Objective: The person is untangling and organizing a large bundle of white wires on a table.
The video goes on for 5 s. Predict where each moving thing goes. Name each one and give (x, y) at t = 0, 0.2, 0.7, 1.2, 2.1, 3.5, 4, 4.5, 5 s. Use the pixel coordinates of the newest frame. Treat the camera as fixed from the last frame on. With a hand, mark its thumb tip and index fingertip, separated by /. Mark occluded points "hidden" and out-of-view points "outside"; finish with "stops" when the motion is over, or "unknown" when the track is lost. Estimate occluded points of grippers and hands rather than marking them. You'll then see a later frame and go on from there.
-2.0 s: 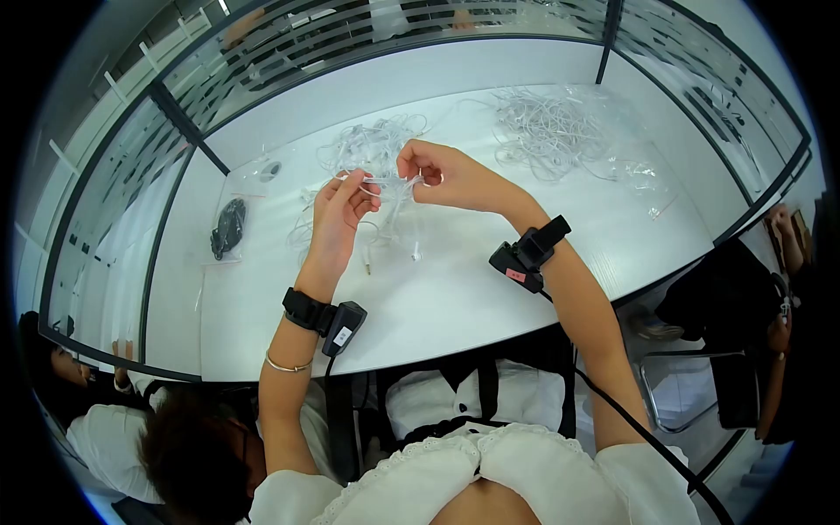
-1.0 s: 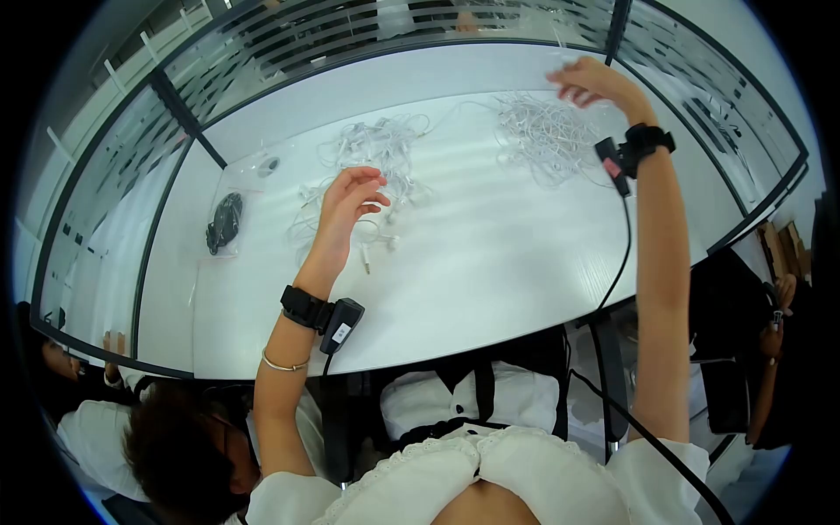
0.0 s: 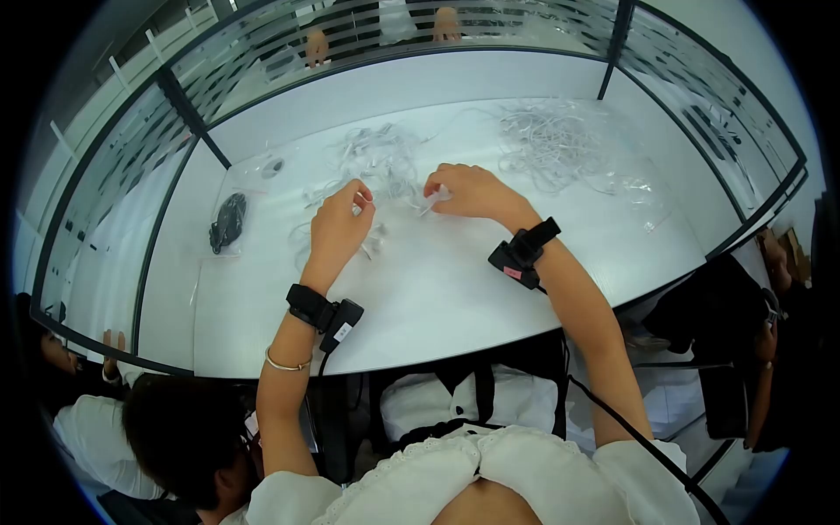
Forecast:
white wired earphones: (433, 198) (470, 197) (447, 191) (406, 195) (386, 203) (398, 190) (399, 182) (399, 182) (404, 189)
left hand: (367, 209)/(368, 202) (366, 209)/(361, 205) (390, 210)/(395, 195) (395, 189)/(399, 183) (377, 198)/(384, 190) (395, 195)/(390, 184) (394, 187)/(387, 180) (391, 189)/(386, 184) (396, 194)/(394, 187)
right hand: (438, 209)/(430, 197) (483, 201)/(471, 194) (449, 196)/(453, 180) (421, 207)/(411, 197) (417, 218)/(391, 189) (407, 192)/(413, 186) (407, 189)/(421, 183) (415, 185)/(424, 180) (415, 188)/(418, 185)

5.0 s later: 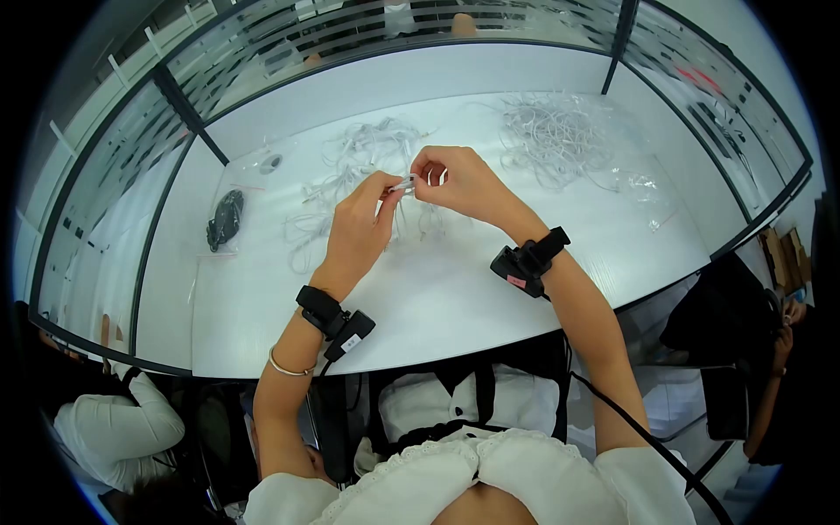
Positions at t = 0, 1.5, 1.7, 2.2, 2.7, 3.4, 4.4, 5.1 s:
white wired earphones: (406, 186) (403, 182) (406, 175) (407, 186) (411, 171) (488, 80) hidden hidden
white wired earphones: hidden (444, 212) (444, 212) (444, 212) (444, 212) (444, 212) (439, 206) (411, 194)
left hand: (398, 191)/(395, 184) (391, 185)/(383, 186) (385, 176)/(383, 178) (396, 198)/(393, 191) (370, 175)/(382, 177) (357, 162)/(396, 169) (401, 232)/(413, 219) (410, 201)/(399, 204)
right hand: (417, 185)/(420, 181) (422, 177)/(426, 179) (428, 165)/(430, 170) (419, 171)/(433, 183) (440, 135)/(442, 157) (503, 67)/(477, 65) (438, 208)/(433, 196) (422, 193)/(427, 175)

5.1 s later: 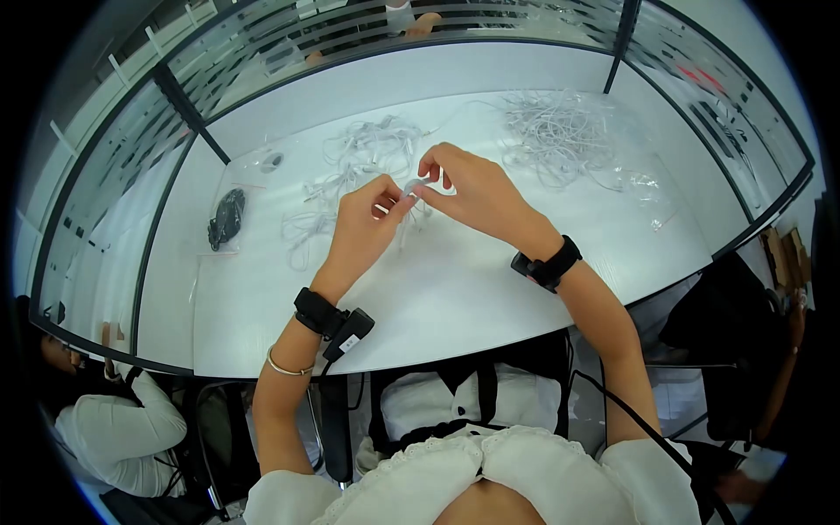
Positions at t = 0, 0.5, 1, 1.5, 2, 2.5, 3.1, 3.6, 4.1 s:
left hand: (411, 200)/(400, 203) (410, 195)/(400, 197) (411, 202)/(404, 194) (390, 174)/(402, 183) (395, 175)/(391, 199) (408, 189)/(405, 205) (413, 195)/(422, 201) (405, 188)/(410, 195) (403, 182)/(409, 188)
right hand: (423, 192)/(427, 174) (428, 192)/(434, 180) (425, 192)/(434, 180) (433, 169)/(443, 171) (435, 182)/(444, 177) (431, 181)/(436, 184) (433, 188)/(429, 196) (439, 189)/(436, 188) (444, 163)/(427, 182)

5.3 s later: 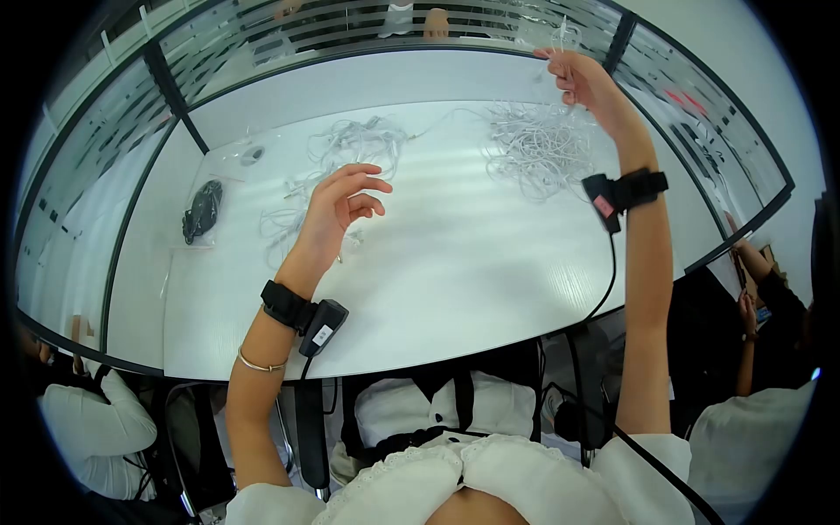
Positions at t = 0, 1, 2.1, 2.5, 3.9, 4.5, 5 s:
white wired earphones: hidden hidden (398, 183) (452, 90) (395, 185) (389, 191) (399, 180)
left hand: (358, 175)/(377, 172) (347, 213)/(353, 189) (368, 202)/(372, 184) (347, 173)/(345, 144) (386, 189)/(379, 181) (383, 193)/(374, 190) (386, 170)/(384, 172)
right hand: (560, 55)/(537, 59) (392, 208)/(387, 177) (413, 187)/(397, 173) (446, 83)/(448, 73) (402, 192)/(418, 184) (400, 196)/(416, 193) (418, 174)/(427, 183)

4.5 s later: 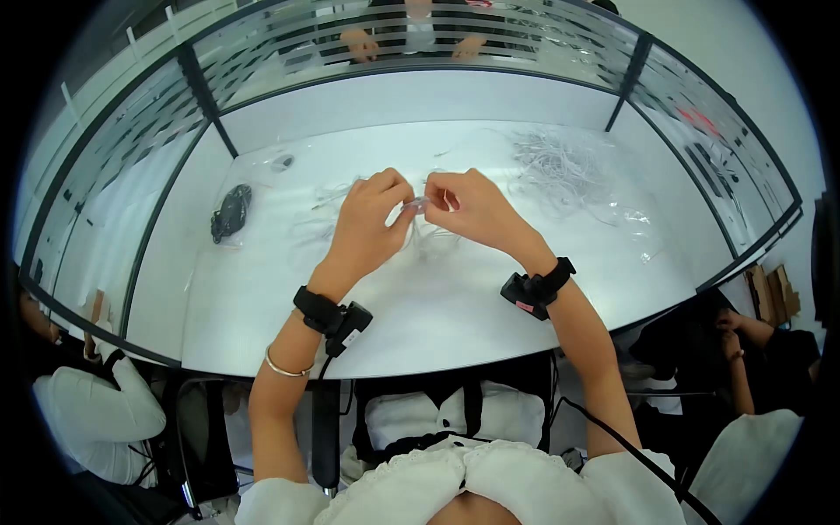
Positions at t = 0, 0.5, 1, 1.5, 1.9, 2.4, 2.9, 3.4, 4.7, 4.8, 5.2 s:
white wired earphones: (419, 207) (429, 198) (439, 203) (437, 204) (436, 203) (446, 179) (459, 185) (538, 111) hidden hidden hidden
white wired earphones: (475, 207) (475, 207) (475, 207) (475, 207) (475, 207) (475, 207) (475, 207) (475, 207) (509, 169) (504, 162) (480, 197)
left hand: (412, 209)/(405, 206) (418, 188)/(416, 190) (434, 220)/(426, 213) (431, 221)/(430, 218) (418, 202)/(422, 214) (397, 178)/(414, 186) (416, 191)/(423, 190) (464, 103)/(475, 101) (410, 216)/(407, 209) (415, 198)/(415, 186) (443, 199)/(448, 182)
right hand: (429, 212)/(443, 210) (445, 193)/(453, 201) (452, 199)/(459, 199) (452, 189)/(457, 196) (450, 202)/(468, 213) (489, 145)/(487, 161) (498, 136)/(504, 167) (611, 88)/(601, 103) (494, 155)/(498, 158) (497, 150)/(501, 153) (464, 200)/(467, 194)

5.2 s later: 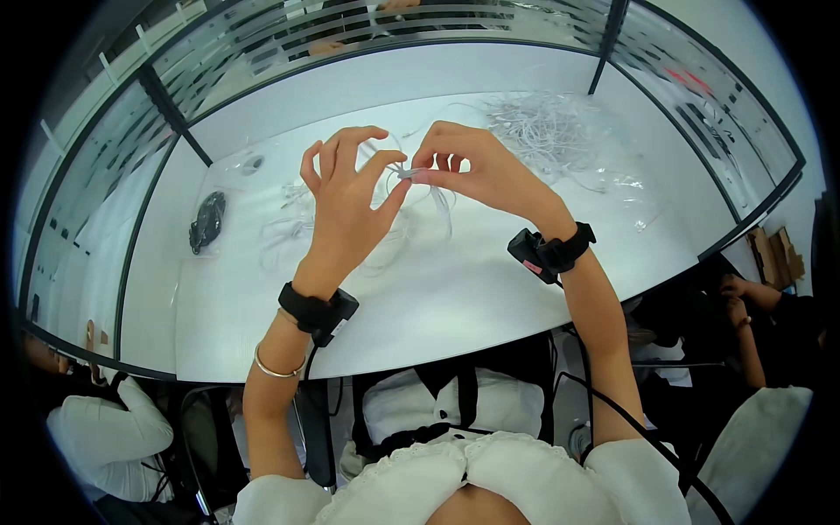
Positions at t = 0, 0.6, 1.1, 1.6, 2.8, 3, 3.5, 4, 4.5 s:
white wired earphones: (409, 175) (390, 173) (385, 185) (389, 192) (414, 193) (422, 179) (435, 190) (436, 180) (407, 164)
left hand: (398, 181)/(399, 162) (399, 174)/(393, 169) (404, 186)/(406, 173) (406, 193)/(409, 182) (397, 198)/(399, 189) (401, 193)/(402, 187) (417, 216)/(411, 205) (421, 214)/(410, 210) (345, 158)/(352, 158)
right hand: (419, 179)/(424, 172) (418, 160)/(413, 159) (419, 168)/(406, 159) (425, 187)/(424, 183) (426, 193)/(432, 186) (439, 159)/(445, 160) (441, 171)/(447, 189) (438, 151)/(435, 174) (415, 166)/(408, 175)

